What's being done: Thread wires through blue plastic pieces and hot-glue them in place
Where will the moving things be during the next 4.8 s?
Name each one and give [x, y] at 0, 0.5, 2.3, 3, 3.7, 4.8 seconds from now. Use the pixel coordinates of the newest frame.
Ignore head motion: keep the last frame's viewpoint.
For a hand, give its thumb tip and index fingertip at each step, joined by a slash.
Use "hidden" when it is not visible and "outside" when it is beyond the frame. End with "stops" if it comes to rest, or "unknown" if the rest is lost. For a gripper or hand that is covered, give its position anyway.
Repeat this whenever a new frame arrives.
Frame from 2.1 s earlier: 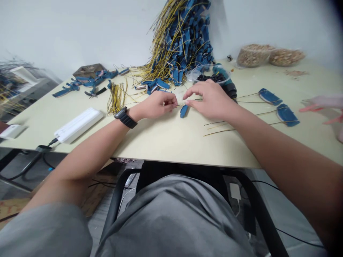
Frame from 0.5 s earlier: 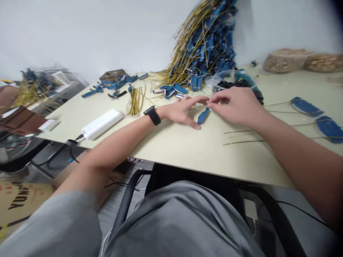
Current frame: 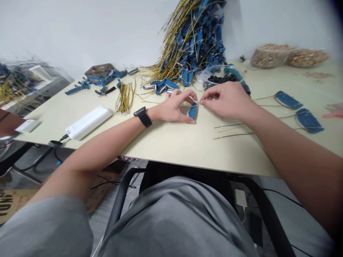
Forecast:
left hand: [194, 126]/[195, 103] [196, 127]/[195, 106] [199, 129]/[192, 109] [198, 129]/[194, 108] [198, 130]/[191, 110] [197, 128]/[193, 107]
right hand: [199, 101]/[199, 104] [196, 103]/[195, 106] [201, 105]/[197, 111] unknown

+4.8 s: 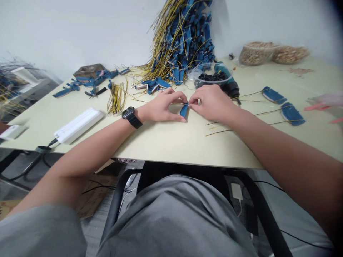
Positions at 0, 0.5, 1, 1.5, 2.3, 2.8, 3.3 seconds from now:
thin yellow wire: [146, 101] [146, 102] [149, 102] [159, 103] stops
small bunch of yellow wires: hidden hidden hidden hidden [115, 101] [105, 94] [86, 73]
left hand: [189, 126]/[185, 106] [187, 126]/[184, 108] [188, 119]/[188, 99] [149, 64]/[140, 68] [115, 115]/[102, 112] [103, 98]/[89, 97] [82, 74]/[69, 74]
right hand: [189, 104]/[185, 108] [191, 104]/[186, 110] [194, 103]/[191, 110] [195, 103]/[191, 108] [195, 104]/[191, 110] stops

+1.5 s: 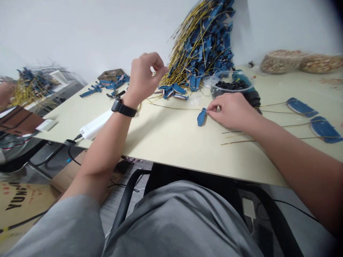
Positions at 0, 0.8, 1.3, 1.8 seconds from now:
small bunch of yellow wires: hidden [132, 104] [124, 97] [111, 77]
left hand: [169, 71]/[160, 74] [131, 116]/[120, 113] [122, 100]/[110, 99] [107, 78]/[97, 78]

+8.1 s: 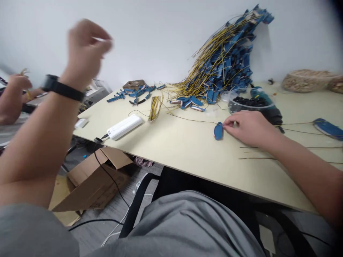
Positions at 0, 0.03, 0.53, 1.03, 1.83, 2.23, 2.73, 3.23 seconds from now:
thin yellow wire: [190, 120] [190, 119] [178, 116] stops
left hand: [122, 36]/[117, 42] [139, 48]/[133, 54] [224, 143]/[222, 120] unknown

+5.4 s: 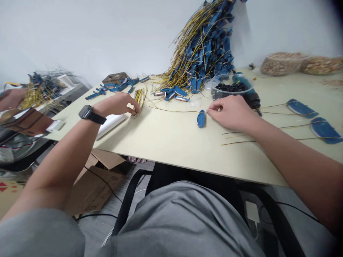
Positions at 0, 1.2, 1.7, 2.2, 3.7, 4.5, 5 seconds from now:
thin yellow wire: hidden hidden hidden [141, 104] [79, 35] [192, 111] [191, 116]
left hand: [143, 111]/[137, 112] [138, 101]/[137, 101] [141, 100]/[143, 103] [142, 107]/[145, 107] [149, 16]/[153, 29] [201, 119]/[193, 110] [203, 135]/[202, 113]
right hand: [213, 111]/[208, 117] [212, 111]/[206, 115] [212, 111]/[208, 117] [212, 113]/[208, 117] [212, 110]/[209, 116] [200, 118]/[196, 120] [204, 118]/[199, 119]

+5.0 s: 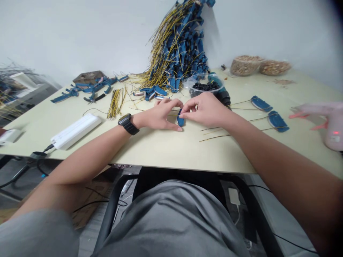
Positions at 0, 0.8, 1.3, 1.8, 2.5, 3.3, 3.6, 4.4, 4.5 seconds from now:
thin yellow wire: [171, 116] [140, 111] stops
left hand: [184, 133]/[182, 112] [184, 125]/[176, 119] [181, 117]/[178, 118] [180, 119]/[178, 118] stops
right hand: [183, 117]/[179, 118] [186, 119]/[185, 120] [185, 117]/[184, 121] [184, 118]/[184, 120] [186, 118]/[184, 122] stops

